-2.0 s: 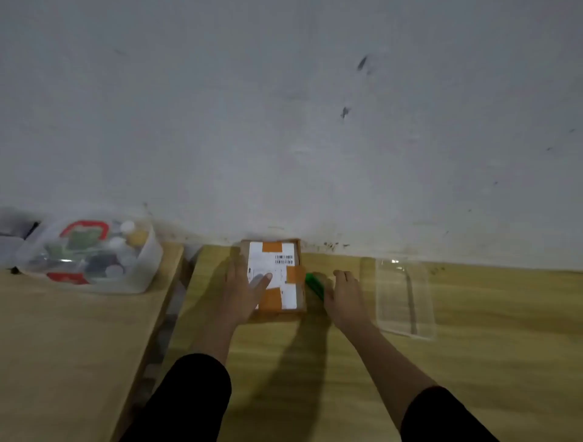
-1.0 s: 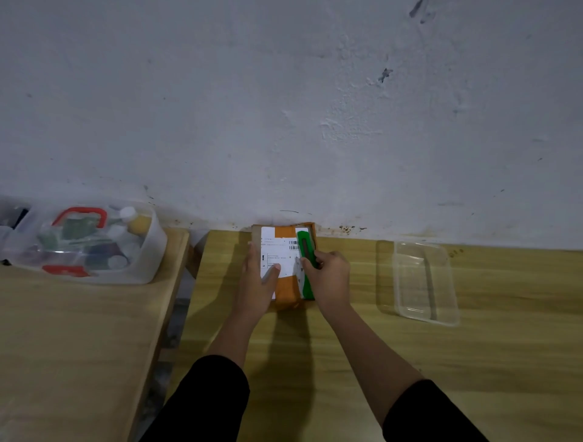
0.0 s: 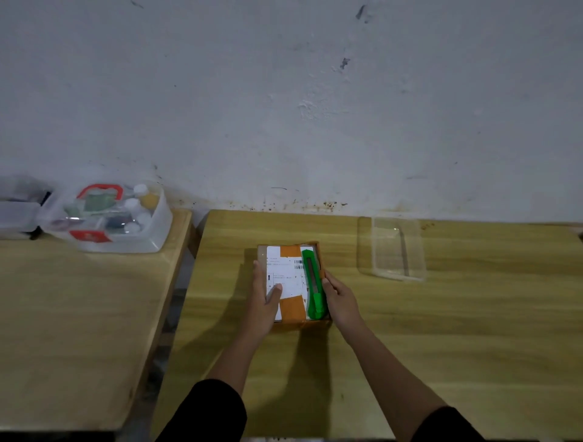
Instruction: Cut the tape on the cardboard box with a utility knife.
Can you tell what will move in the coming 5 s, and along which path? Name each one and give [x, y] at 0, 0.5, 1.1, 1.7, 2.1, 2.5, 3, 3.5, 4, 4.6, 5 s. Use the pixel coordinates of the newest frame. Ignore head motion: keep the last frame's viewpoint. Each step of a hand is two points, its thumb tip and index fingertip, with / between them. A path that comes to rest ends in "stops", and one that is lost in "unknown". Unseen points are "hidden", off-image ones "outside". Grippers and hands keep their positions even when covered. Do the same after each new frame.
cardboard box with orange tape and white label: [292, 284] [313, 343] [298, 316] [286, 302] [287, 302] [287, 302] [286, 302] [287, 305] [292, 317] [306, 322] [324, 326]
green utility knife: [313, 283] [335, 339] [349, 296] [341, 289] [338, 285] [338, 283] [334, 279] [348, 306] [369, 326] [378, 316] [381, 319]
left hand: [281, 283]/[257, 259] [296, 341]/[272, 316] [273, 311]/[248, 296] [257, 290]/[234, 274] [257, 290]/[234, 274] [257, 291]/[235, 274] [257, 291]/[234, 274] [253, 292]/[233, 276] [260, 307]/[236, 293] [283, 314]/[268, 290] [316, 334]/[289, 306]
right hand: [324, 278]/[321, 269] [325, 345]/[338, 327] [350, 315]/[341, 299] [344, 296]/[340, 303] [342, 291]/[338, 293] [341, 290]/[338, 294] [338, 286]/[336, 293] [355, 310]/[355, 318] [376, 333]/[372, 337] [383, 322]/[378, 335] [387, 326]/[380, 332]

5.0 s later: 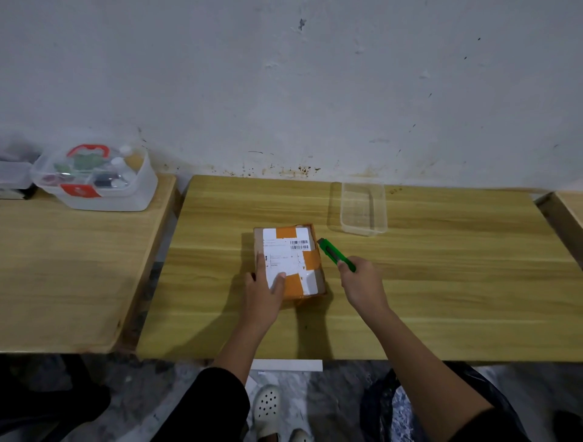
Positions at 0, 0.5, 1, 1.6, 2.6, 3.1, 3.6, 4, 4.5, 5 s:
green utility knife: [337, 255] [334, 259] [328, 260] [322, 253] [333, 283] [351, 263] [346, 248] [339, 260] [336, 268] [370, 278]
left hand: [282, 270]/[259, 249] [281, 270]/[258, 249] [280, 270]/[256, 250] [280, 269]/[257, 251] [279, 269]/[255, 251] [292, 250]/[273, 221] [274, 235]/[248, 219] [274, 264]/[243, 248] [272, 264]/[240, 249] [277, 270]/[245, 252]
right hand: [341, 260]/[336, 267] [337, 263]/[335, 270] [331, 268]/[333, 250] [329, 270]/[329, 242] [345, 295]/[337, 274] [357, 270]/[354, 253] [351, 254]/[351, 239] [344, 265]/[342, 251] [349, 273]/[339, 269] [369, 283]/[373, 268]

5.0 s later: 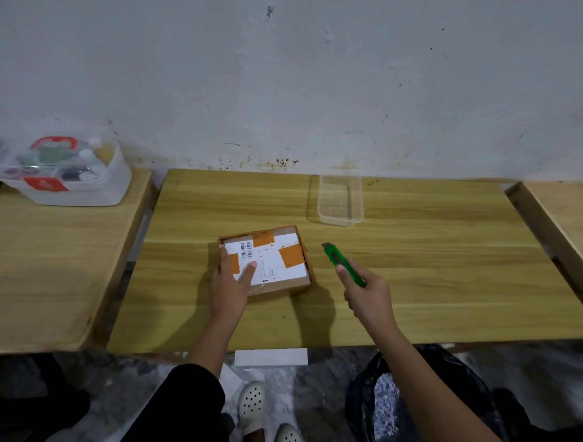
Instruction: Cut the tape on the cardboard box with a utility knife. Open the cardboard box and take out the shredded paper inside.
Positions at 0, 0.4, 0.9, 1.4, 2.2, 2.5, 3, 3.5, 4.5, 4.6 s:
cardboard box with orange tape and white label: [264, 262] [259, 266] [233, 234] [234, 222] [238, 226] [238, 257] [264, 288] [266, 287] [269, 274] [270, 276]
green utility knife: [344, 264] [323, 251] [293, 201] [287, 189] stops
left hand: [252, 260]/[220, 243] [244, 250]/[219, 230] [220, 207]/[213, 194] [212, 196]/[184, 186] [209, 245]/[198, 232] [181, 242]/[186, 247] [223, 282]/[214, 268] [221, 279]/[215, 264] [235, 233]/[218, 204] [236, 234]/[220, 208]
right hand: [342, 269]/[347, 255] [323, 256]/[329, 233] [291, 203]/[299, 193] [288, 193]/[295, 183] [251, 192]/[248, 186] [269, 254]/[284, 248] [289, 314]/[288, 301] [284, 316]/[278, 314] [278, 215]/[284, 186] [281, 230]/[287, 202]

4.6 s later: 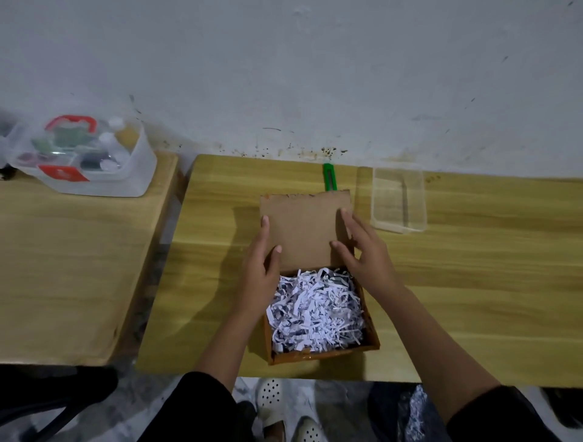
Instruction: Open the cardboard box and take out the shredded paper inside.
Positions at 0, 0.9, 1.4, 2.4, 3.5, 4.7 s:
bunch of white shredded paper: [316, 310] [317, 308] [313, 307] [312, 313] [317, 271] [447, 293]
left hand: [281, 245]/[263, 213] [319, 328]/[307, 258] [316, 344]/[307, 270] [316, 331]/[308, 283] [315, 284]/[324, 233] [477, 307]/[461, 248]
right hand: [334, 242]/[342, 207] [328, 333]/[320, 271] [323, 339]/[309, 268] [310, 322]/[310, 280] [326, 287]/[327, 239] [488, 304]/[486, 263]

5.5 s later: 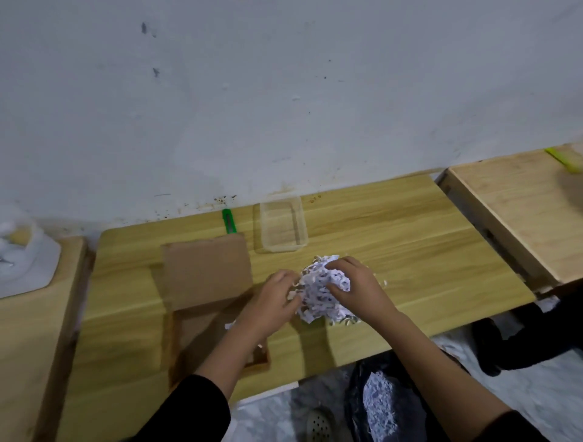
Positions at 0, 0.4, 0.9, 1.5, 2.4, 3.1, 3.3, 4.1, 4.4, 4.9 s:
cardboard box with orange tape and white label: [216, 324] [217, 321] [225, 320] [225, 318] [229, 317] [230, 316] stops
left hand: [303, 291]/[302, 270] [171, 316]/[158, 302] [172, 325]/[169, 306] [171, 325]/[169, 307] [173, 326]/[173, 308] stops
right hand: [328, 283]/[325, 266] [239, 330]/[236, 308] [217, 342]/[208, 328] [225, 340]/[226, 317] [240, 350]/[244, 326] [240, 335]/[228, 332] [252, 328]/[242, 334] [252, 336]/[249, 342] [240, 332]/[233, 337] [241, 345]/[236, 320]

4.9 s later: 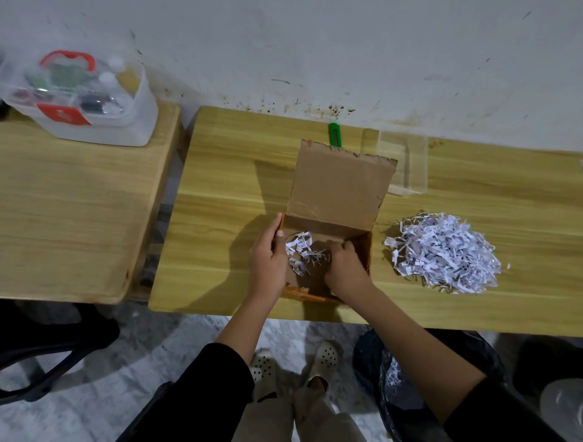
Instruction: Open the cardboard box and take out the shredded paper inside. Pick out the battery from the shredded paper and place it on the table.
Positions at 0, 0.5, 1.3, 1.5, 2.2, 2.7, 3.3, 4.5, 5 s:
cardboard box with orange tape and white label: [331, 241] [331, 240] [331, 243] [331, 243] [331, 243] [331, 243] [327, 242] [318, 242] [318, 242]
bunch of white shredded paper: [444, 252] [444, 252] [444, 252] [440, 252] [440, 253] [458, 255] [458, 257] [455, 256] [450, 255]
left hand: [281, 230]/[280, 212] [280, 232]/[279, 213] [328, 209]/[337, 194] [437, 239]/[435, 226] [429, 252]/[423, 231] [438, 247]/[432, 231] [277, 242]/[275, 226] [418, 241]/[416, 221] [409, 243]/[402, 223]
right hand: [332, 272]/[328, 246] [286, 273]/[285, 235] [415, 223]/[409, 221] [468, 245]/[467, 231] [487, 259]/[481, 238] [491, 246]/[484, 229] [291, 278]/[282, 262] [514, 267]/[501, 251] [476, 255]/[465, 239]

